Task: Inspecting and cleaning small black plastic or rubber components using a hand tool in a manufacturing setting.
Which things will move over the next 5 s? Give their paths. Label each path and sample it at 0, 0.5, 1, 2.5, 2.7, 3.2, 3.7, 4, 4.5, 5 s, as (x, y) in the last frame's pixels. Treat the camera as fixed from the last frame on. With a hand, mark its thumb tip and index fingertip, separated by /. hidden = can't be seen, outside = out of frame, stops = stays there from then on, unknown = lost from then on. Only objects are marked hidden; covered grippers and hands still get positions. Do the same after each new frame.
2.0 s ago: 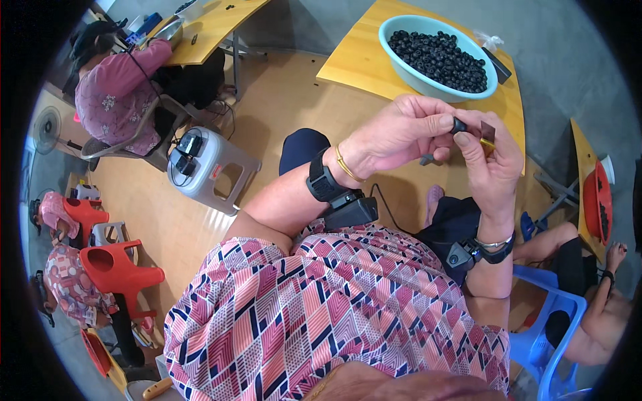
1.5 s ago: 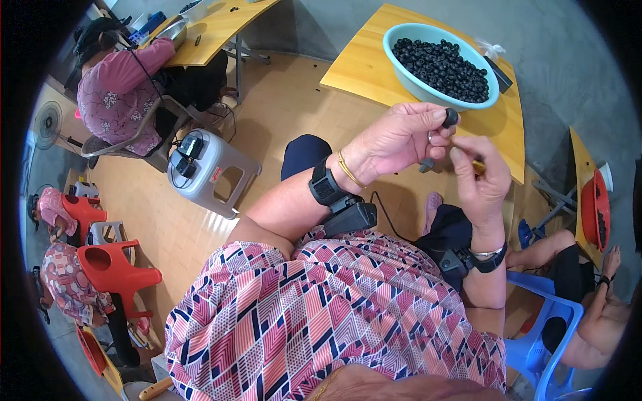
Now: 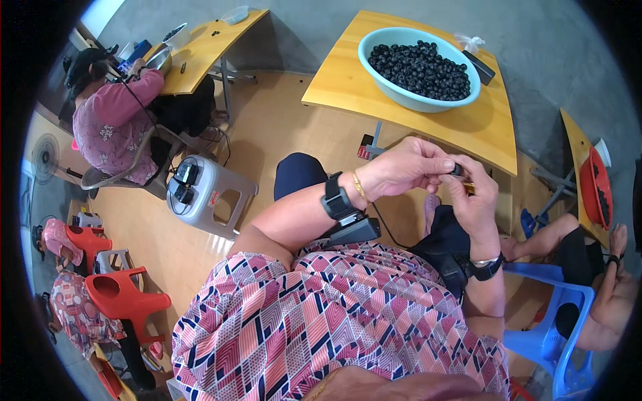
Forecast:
small black round component: hidden hidden hidden (442, 118) (447, 123) (452, 140) (452, 128) (451, 130) (455, 140) (451, 132)
thin yellow hand tool: (468, 185) (491, 214) (503, 232) (484, 149) (483, 150) (483, 152) (482, 154) (483, 155) (479, 160) (475, 163)
small brown sandpaper strip: hidden (525, 221) (531, 212) (483, 127) (480, 128) hidden hidden hidden hidden hidden
left hand: (446, 161)/(451, 170) (398, 91)/(396, 87) (391, 82)/(391, 81) (433, 116)/(447, 113) (438, 121)/(452, 114) (445, 134)/(449, 141) (441, 128)/(454, 129) (442, 129)/(453, 129) (442, 141)/(458, 137) (438, 130)/(456, 133)
right hand: (449, 176)/(453, 159) (517, 216)/(521, 218) (519, 209)/(519, 205) (452, 139)/(464, 116) (450, 139)/(461, 116) (459, 146)/(457, 131) (457, 139)/(459, 128) (458, 141)/(461, 133) (451, 151)/(455, 134) (450, 145)/(458, 136)

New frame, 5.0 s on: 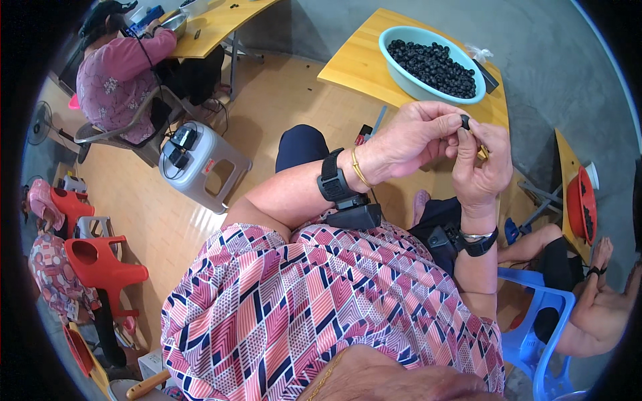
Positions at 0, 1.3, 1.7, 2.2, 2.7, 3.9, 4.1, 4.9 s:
small black round component: (464, 121) (450, 119) (451, 119) (452, 123) (450, 122) stops
thin yellow hand tool: (483, 151) (460, 141) hidden hidden hidden hidden hidden (452, 132)
small brown sandpaper strip: hidden (464, 118) (460, 116) (459, 121) (456, 129) (441, 126) (442, 136) (455, 117)
left hand: (454, 117)/(468, 123) (439, 111)/(459, 116) (440, 112)/(458, 118) (442, 116)/(460, 122) (440, 120)/(457, 128) (444, 118)/(456, 122) (441, 120)/(453, 127) (438, 115)/(453, 120)
right hand: (461, 133)/(471, 125) (473, 129)/(465, 137) (469, 124)/(461, 133) (465, 130)/(457, 138) (461, 143)/(451, 150) (450, 137)/(444, 146) (449, 143)/(443, 149) (463, 126)/(456, 135)

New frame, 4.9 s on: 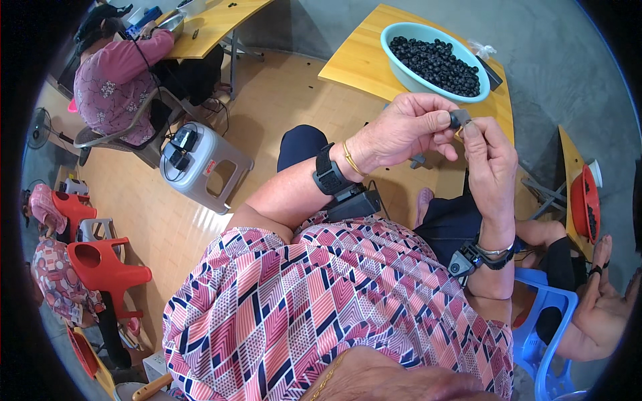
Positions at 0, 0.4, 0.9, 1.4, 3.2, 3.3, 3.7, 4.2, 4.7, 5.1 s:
small black round component: hidden hidden hidden hidden (463, 107) (462, 108) (470, 126) (468, 140) (472, 133) (474, 128)
thin yellow hand tool: (458, 132) (467, 138) (477, 145) hidden (506, 156) (505, 152) (493, 150) (496, 154) (497, 156) (489, 174)
small brown sandpaper strip: (461, 117) (455, 134) hidden hidden (508, 140) (505, 137) (490, 137) hidden hidden hidden
left hand: (444, 115)/(459, 120) (439, 114)/(453, 121) (443, 116)/(458, 127) (442, 109)/(454, 120) (457, 112)/(469, 104) (457, 115)/(469, 106) (466, 136)/(479, 127) (462, 146)/(472, 138) (458, 131)/(473, 132) (463, 125)/(476, 126)
right hand: (469, 127)/(462, 136) (451, 146)/(446, 147) (455, 133)/(462, 119) (454, 134)/(453, 122) (491, 150)/(491, 146) (488, 144)/(489, 141) (469, 139)/(476, 133) (470, 150)/(480, 124) (469, 144)/(475, 129) (473, 148)/(482, 138)

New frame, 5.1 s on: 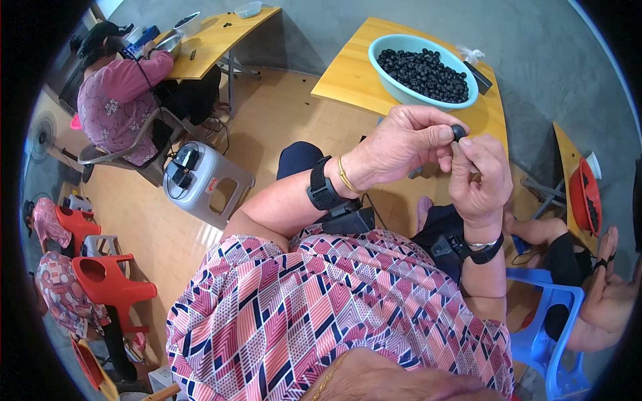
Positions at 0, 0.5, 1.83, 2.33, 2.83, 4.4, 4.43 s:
small black round component: (457, 132) (454, 143) (451, 123) (444, 124) (445, 141) hidden hidden
thin yellow hand tool: (475, 175) (476, 152) (468, 160) (476, 146) (481, 144) (502, 246) (502, 246)
small brown sandpaper strip: hidden hidden hidden hidden (484, 128) (527, 230) (528, 230)
left hand: (446, 130)/(460, 130) (443, 136)/(453, 137) (438, 121)/(454, 122) (434, 117)/(453, 127) (434, 130)/(450, 139) (420, 97)/(421, 91) (419, 96)/(419, 91)
right hand: (459, 152)/(464, 140) (450, 155)/(452, 127) (449, 136)/(455, 128) (457, 140)/(469, 126) (454, 141)/(457, 133) (519, 226)/(518, 224) (520, 226)/(519, 224)

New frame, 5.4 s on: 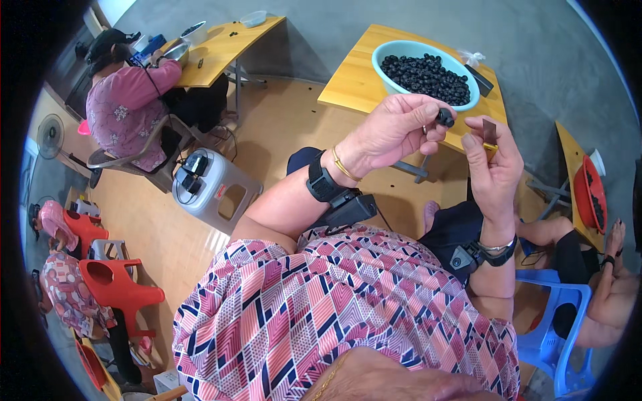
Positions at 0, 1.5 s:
left hand: (429, 104)/(450, 114) (445, 122)/(458, 125)
right hand: (467, 139)/(472, 124) (453, 138)/(458, 125)

